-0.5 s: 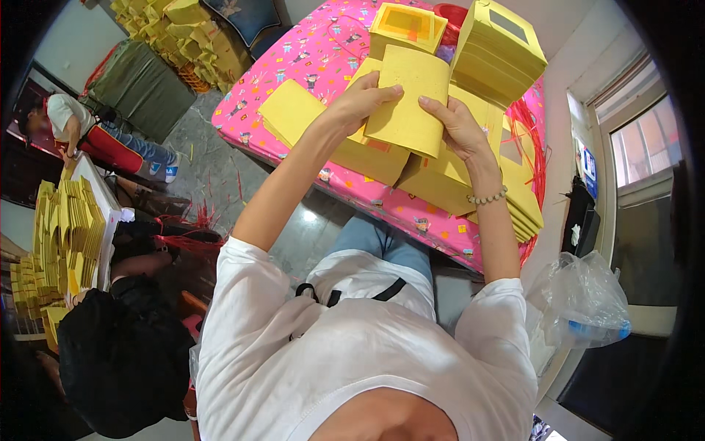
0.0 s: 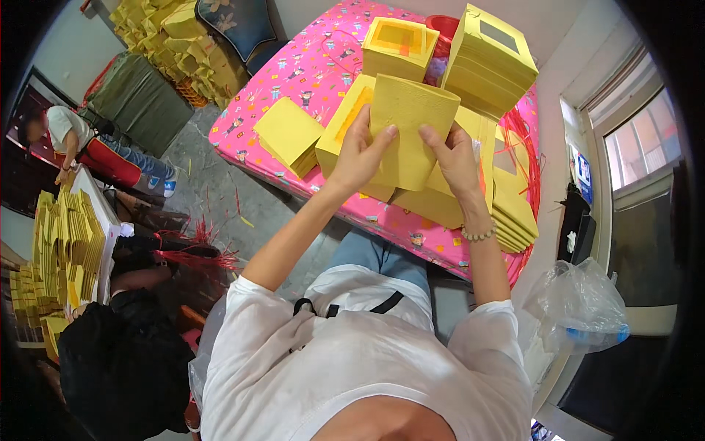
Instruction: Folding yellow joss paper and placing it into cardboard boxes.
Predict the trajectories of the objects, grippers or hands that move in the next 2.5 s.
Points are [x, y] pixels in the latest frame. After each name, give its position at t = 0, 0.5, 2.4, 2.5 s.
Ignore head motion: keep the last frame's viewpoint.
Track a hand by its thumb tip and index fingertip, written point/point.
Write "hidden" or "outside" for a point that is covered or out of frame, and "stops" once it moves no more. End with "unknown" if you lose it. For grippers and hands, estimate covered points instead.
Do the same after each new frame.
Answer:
stack of yellow joss paper: [410, 132] [407, 151] [362, 230] [361, 231]
left hand: [397, 128]/[395, 105] [392, 146]/[388, 119] [350, 227]/[345, 200] [349, 228]/[344, 200]
right hand: [417, 133]/[417, 115] [434, 127]/[427, 118] [393, 216]/[388, 209] [392, 214]/[387, 207]

